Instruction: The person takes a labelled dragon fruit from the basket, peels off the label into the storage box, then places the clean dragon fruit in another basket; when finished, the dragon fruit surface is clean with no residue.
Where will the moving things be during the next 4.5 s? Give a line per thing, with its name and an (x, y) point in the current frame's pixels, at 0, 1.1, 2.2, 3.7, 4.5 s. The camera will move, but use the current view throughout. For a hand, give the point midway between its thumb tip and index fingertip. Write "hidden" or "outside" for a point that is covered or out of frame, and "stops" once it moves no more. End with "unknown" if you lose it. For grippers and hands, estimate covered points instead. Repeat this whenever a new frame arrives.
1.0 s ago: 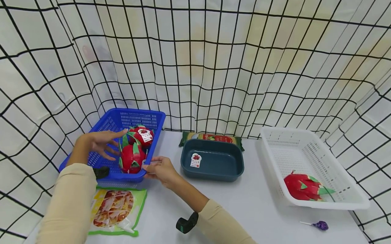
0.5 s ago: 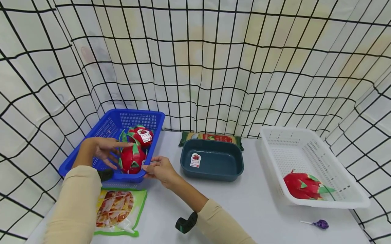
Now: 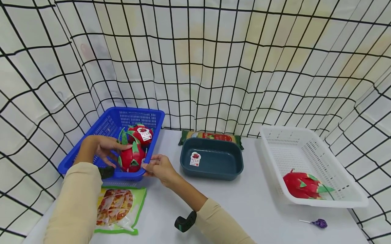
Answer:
red dragon fruit with green tips: (131, 156) (131, 156) (126, 151) (139, 148) (163, 175)
white fruit label sticker: hidden (140, 166) (130, 162) (144, 158) (165, 186)
left hand: (122, 148) (126, 152) (122, 142) (128, 134) (148, 159)
right hand: (138, 161) (138, 161) (139, 161) (164, 159) (190, 156)

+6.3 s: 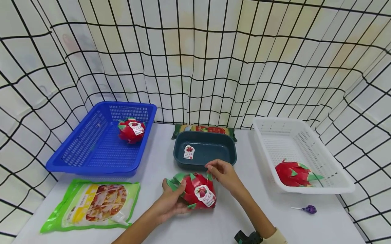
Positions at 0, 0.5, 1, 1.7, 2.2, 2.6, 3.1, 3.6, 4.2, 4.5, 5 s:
white fruit label sticker: (205, 195) (204, 203) stops
left hand: (168, 179) (176, 179) (180, 175) stops
right hand: (200, 167) (197, 180) (196, 192) (196, 191) (197, 192) stops

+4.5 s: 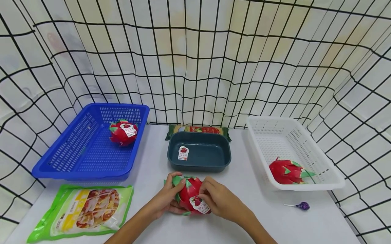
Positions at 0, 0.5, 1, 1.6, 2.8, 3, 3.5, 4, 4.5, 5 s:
white fruit label sticker: (200, 205) (200, 205) (200, 206) (199, 204) (203, 206) (203, 206) (206, 209) (208, 201) (207, 147) (202, 147)
right hand: (192, 196) (192, 196) (192, 198) (191, 196) (196, 200) (196, 200) (200, 203) (201, 187) (203, 143) (198, 144)

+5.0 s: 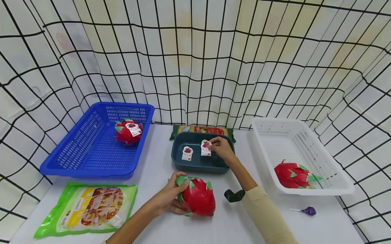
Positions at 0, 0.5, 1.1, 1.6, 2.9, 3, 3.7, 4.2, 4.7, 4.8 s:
red dragon fruit with green tips: (198, 197) (198, 197) (198, 197) (198, 196) (199, 196) (200, 196) (206, 199) (197, 203) (191, 193) (196, 191)
white fruit label sticker: (206, 148) (202, 154) stops
left hand: (181, 178) (180, 177) (180, 177) (180, 177) (175, 180) (175, 181) (180, 180) (170, 179) (172, 170) (177, 167)
right hand: (202, 144) (197, 150) (197, 152) (197, 153) (192, 155) (193, 155) (193, 155) (193, 152) (234, 135) (253, 133)

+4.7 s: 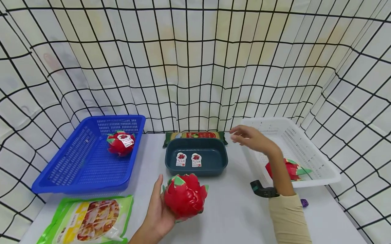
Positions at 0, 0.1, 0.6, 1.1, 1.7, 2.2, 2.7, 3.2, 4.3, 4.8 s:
red dragon fruit with green tips: (185, 196) (190, 193) (231, 161) (270, 142) (273, 140) (279, 143) (285, 147) stops
left hand: (165, 175) (170, 172) (216, 146) (253, 130) (261, 133) (268, 135) (274, 140) (276, 139) (270, 132) (259, 141)
right hand: (223, 136) (240, 133) (314, 143) (317, 157) stops

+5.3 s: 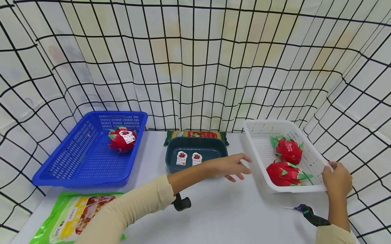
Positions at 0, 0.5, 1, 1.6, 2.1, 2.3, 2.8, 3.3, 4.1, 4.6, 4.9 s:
left hand: (243, 166) (201, 167) (137, 136) unknown
right hand: (322, 164) (307, 149) (225, 143) (136, 171) (123, 165) stops

